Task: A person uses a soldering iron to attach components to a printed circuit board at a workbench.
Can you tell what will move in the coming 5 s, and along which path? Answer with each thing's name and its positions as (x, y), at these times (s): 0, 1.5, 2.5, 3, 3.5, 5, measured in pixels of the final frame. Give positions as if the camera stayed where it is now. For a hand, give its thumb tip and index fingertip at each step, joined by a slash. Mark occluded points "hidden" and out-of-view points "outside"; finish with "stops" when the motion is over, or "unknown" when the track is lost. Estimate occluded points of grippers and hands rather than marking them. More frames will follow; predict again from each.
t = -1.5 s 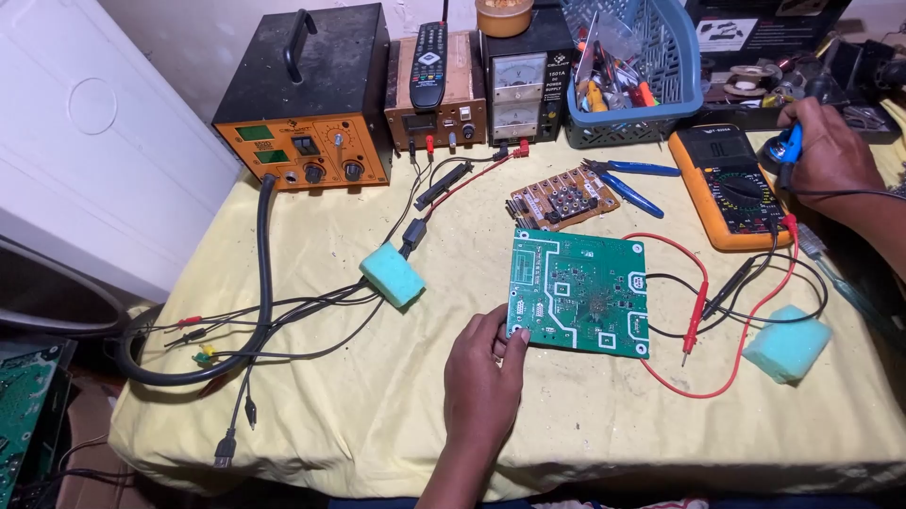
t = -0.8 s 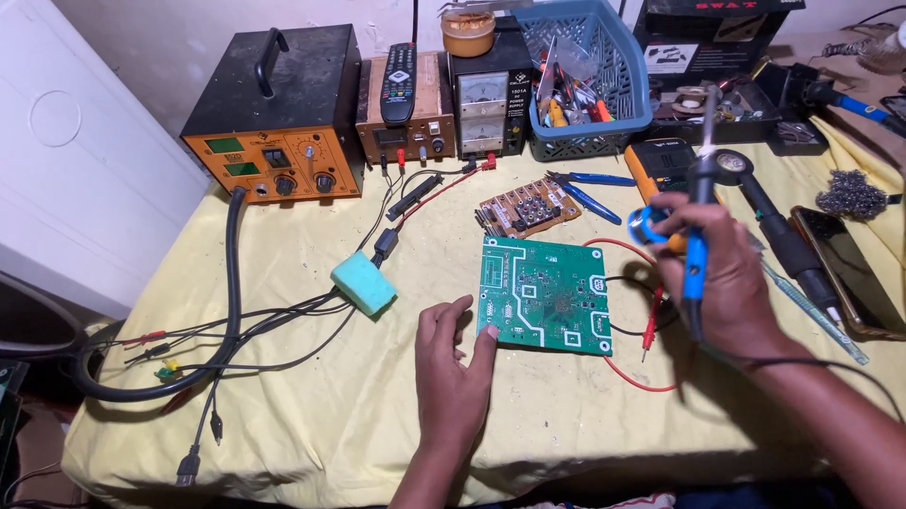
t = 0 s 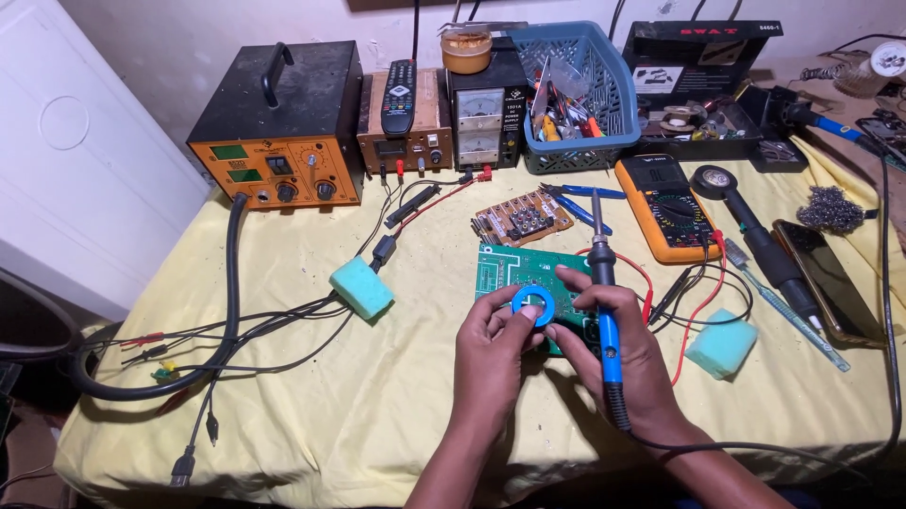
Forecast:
blue and black soldering iron: (606, 304) (608, 287) (596, 306) (604, 302) (600, 291) (623, 266)
blue solder wire spool: (532, 305) (525, 298) (463, 301) (470, 307) (455, 292) (474, 289)
green circuit board: (538, 294) (538, 294) (536, 299) (536, 290) (529, 274) (529, 276)
left hand: (532, 307)/(525, 287) (554, 301)/(524, 284) (486, 311)/(470, 285) (485, 322)/(482, 292) (475, 301)/(469, 278) (501, 277)/(504, 279)
right hand: (553, 335)/(575, 306) (569, 296)/(582, 281) (546, 347)/(564, 303) (562, 343)/(576, 299) (560, 319)/(571, 284) (607, 244)/(595, 211)

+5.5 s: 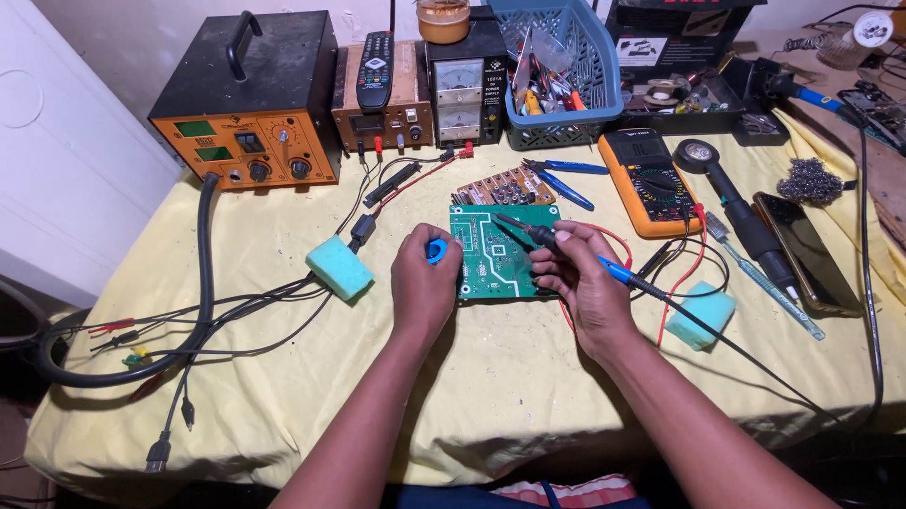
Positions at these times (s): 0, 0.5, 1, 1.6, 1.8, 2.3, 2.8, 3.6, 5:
blue solder wire spool: (436, 250) (427, 246) (431, 249) (435, 251) (433, 250) (434, 244) (435, 237) (438, 237) (443, 228)
left hand: (454, 245)/(449, 248) (449, 238)/(446, 244) (448, 242)/(445, 245) (454, 242)/(451, 244) (454, 240)/(451, 242) (456, 235)/(452, 244) (454, 230)/(453, 237) (456, 230)/(454, 236) (458, 229)/(460, 229)
right hand: (559, 235)/(553, 225) (541, 242)/(542, 232) (545, 248)/(545, 240) (550, 248)/(546, 239) (551, 248)/(547, 237) (549, 243)/(547, 234) (541, 243)/(540, 232) (547, 232)/(545, 223) (537, 239)/(536, 229)

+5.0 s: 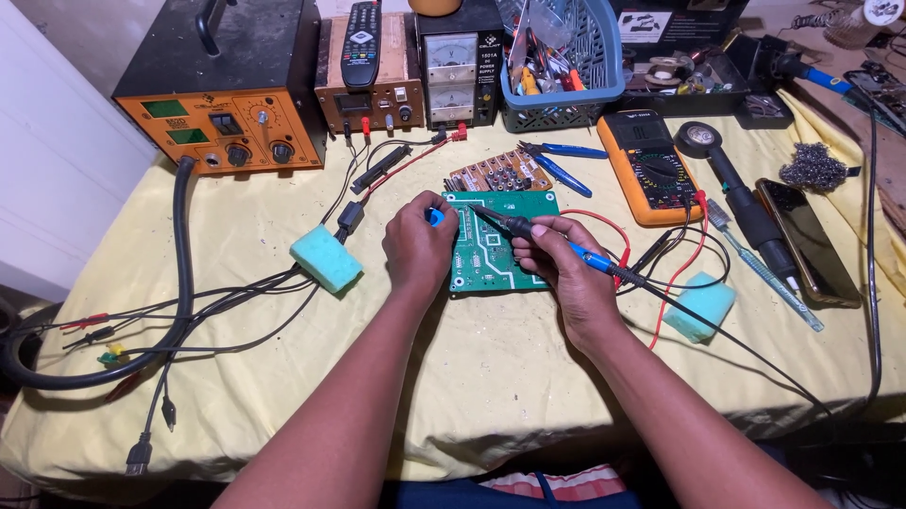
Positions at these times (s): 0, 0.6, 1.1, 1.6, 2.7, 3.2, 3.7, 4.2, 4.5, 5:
blue solder wire spool: (435, 216) (437, 218) (435, 219) (435, 217) (437, 217) (440, 214) (412, 233) (411, 239) (403, 236) (423, 216)
left hand: (450, 217)/(452, 217) (449, 218)/(451, 215) (448, 217)/(449, 216) (446, 217)/(451, 216) (447, 216)/(452, 217) (446, 216)/(451, 216) (430, 222)/(432, 227) (435, 227)/(435, 236) (431, 221)/(429, 227) (438, 214)/(438, 219)

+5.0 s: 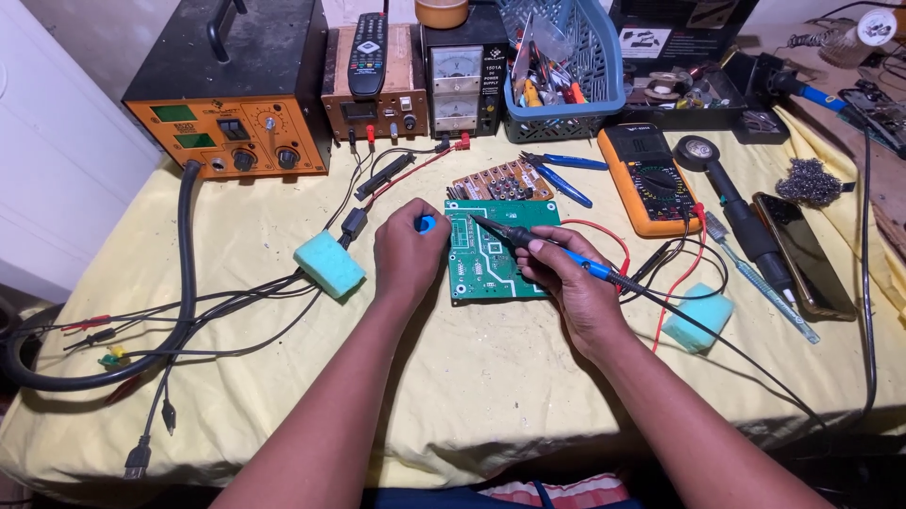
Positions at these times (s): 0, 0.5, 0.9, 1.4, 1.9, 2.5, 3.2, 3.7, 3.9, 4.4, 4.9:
blue solder wire spool: (426, 223) (439, 219) stops

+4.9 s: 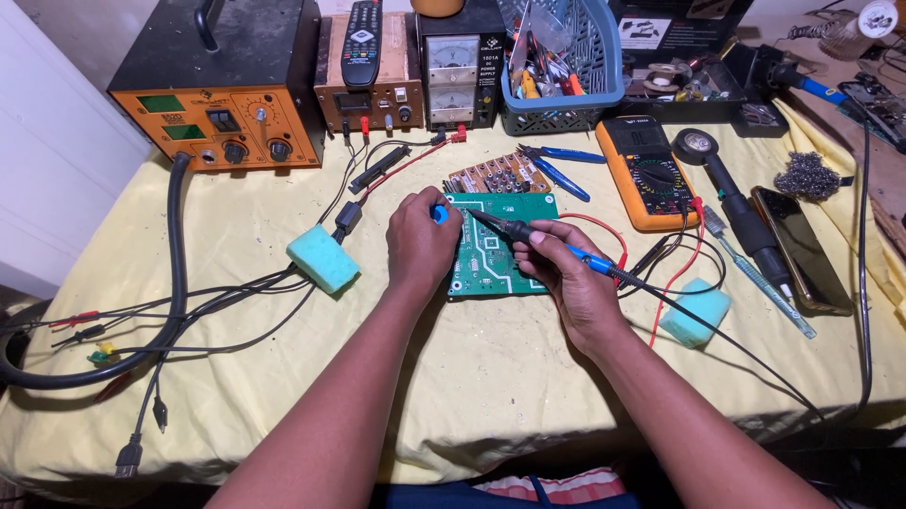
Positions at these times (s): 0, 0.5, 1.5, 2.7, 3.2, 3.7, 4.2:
blue solder wire spool: (440, 213) (442, 213) (392, 244) (404, 250) stops
left hand: (448, 212)/(448, 214) (448, 212)/(450, 210) (416, 221)/(419, 240) (428, 241)/(431, 240) stops

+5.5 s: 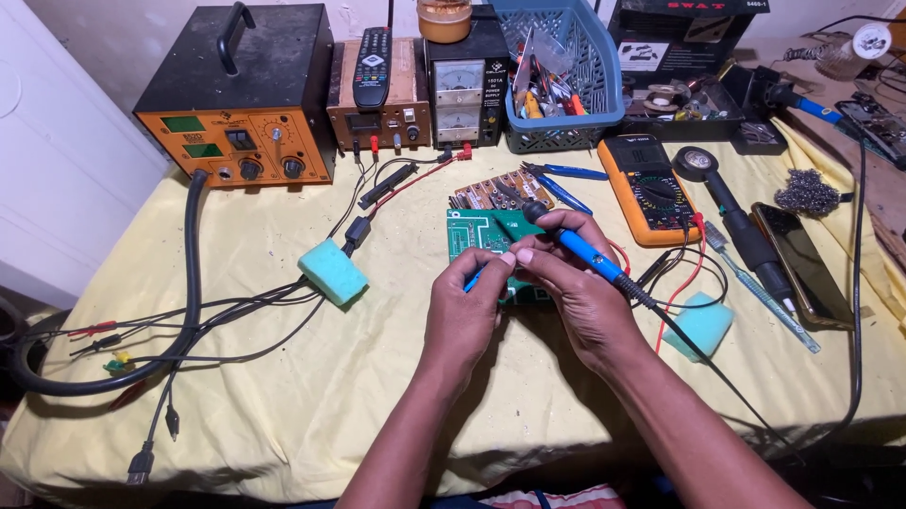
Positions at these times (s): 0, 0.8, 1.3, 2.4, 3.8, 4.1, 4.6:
blue and black soldering iron: (578, 245) (556, 244) (545, 253) stops
blue solder wire spool: (474, 280) (406, 244) (412, 238) (420, 238) stops
left hand: (510, 257)/(512, 269) (428, 232)/(429, 238) (433, 234)/(430, 242) stops
right hand: (519, 250)/(538, 219) (536, 231)/(535, 229) (524, 243)/(525, 237) stops

